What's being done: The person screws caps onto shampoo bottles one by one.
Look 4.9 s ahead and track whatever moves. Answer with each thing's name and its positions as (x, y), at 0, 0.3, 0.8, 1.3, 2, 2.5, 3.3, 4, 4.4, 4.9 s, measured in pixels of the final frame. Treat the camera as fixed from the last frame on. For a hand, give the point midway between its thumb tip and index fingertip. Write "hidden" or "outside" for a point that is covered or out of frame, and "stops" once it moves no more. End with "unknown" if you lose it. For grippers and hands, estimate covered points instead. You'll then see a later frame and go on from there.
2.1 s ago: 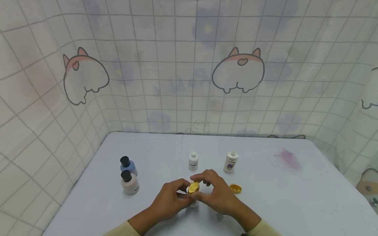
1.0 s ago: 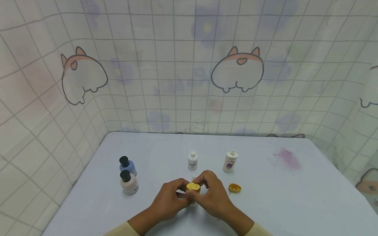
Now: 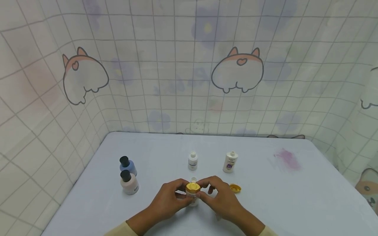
flat white shampoo bottle: (193, 199) (193, 198) (188, 193) (182, 187) (178, 180) (176, 174) (173, 169) (168, 165) (167, 163) (166, 161)
yellow oval cap: (193, 187) (193, 187) (188, 182) (181, 176) (177, 169) (175, 163) (171, 159) (167, 155) (165, 153) (164, 151)
left hand: (193, 190) (193, 190) (189, 185) (182, 180) (178, 172) (175, 167) (172, 163) (168, 159) (167, 156) (165, 155)
right hand: (196, 186) (197, 187) (201, 187) stops

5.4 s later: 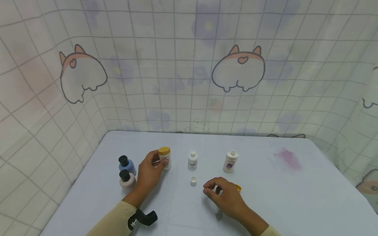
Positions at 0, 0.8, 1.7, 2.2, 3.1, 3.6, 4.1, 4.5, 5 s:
small round white bottle: (193, 161) (193, 161) (193, 161) (193, 161) (193, 160) (193, 159) (191, 161) (192, 163) (191, 169)
small white cap: (193, 181) (193, 181) (193, 181) (193, 181) (193, 180) (194, 180) (197, 179) (200, 178) (202, 180)
left hand: (165, 155) (163, 153) (184, 163) (187, 160) (190, 157) (193, 157) (192, 158) (193, 161) (192, 167)
right hand: (203, 187) (203, 187) (199, 181) (196, 179) (192, 177) (192, 178) (196, 176) (198, 176) (201, 177)

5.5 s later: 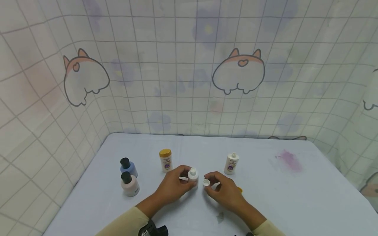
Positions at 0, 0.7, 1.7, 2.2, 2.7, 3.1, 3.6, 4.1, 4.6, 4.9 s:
small round white bottle: (193, 176) (194, 185) (195, 194) stops
small white cap: (206, 183) (208, 186) (210, 190) (208, 189) (205, 189) (203, 188) (204, 188) (203, 186) (198, 186) (196, 187)
left hand: (194, 174) (196, 182) (197, 192) stops
right hand: (204, 180) (206, 184) (207, 188) (206, 187) (203, 187) (202, 187) (201, 186) (199, 184) (195, 183) (194, 184)

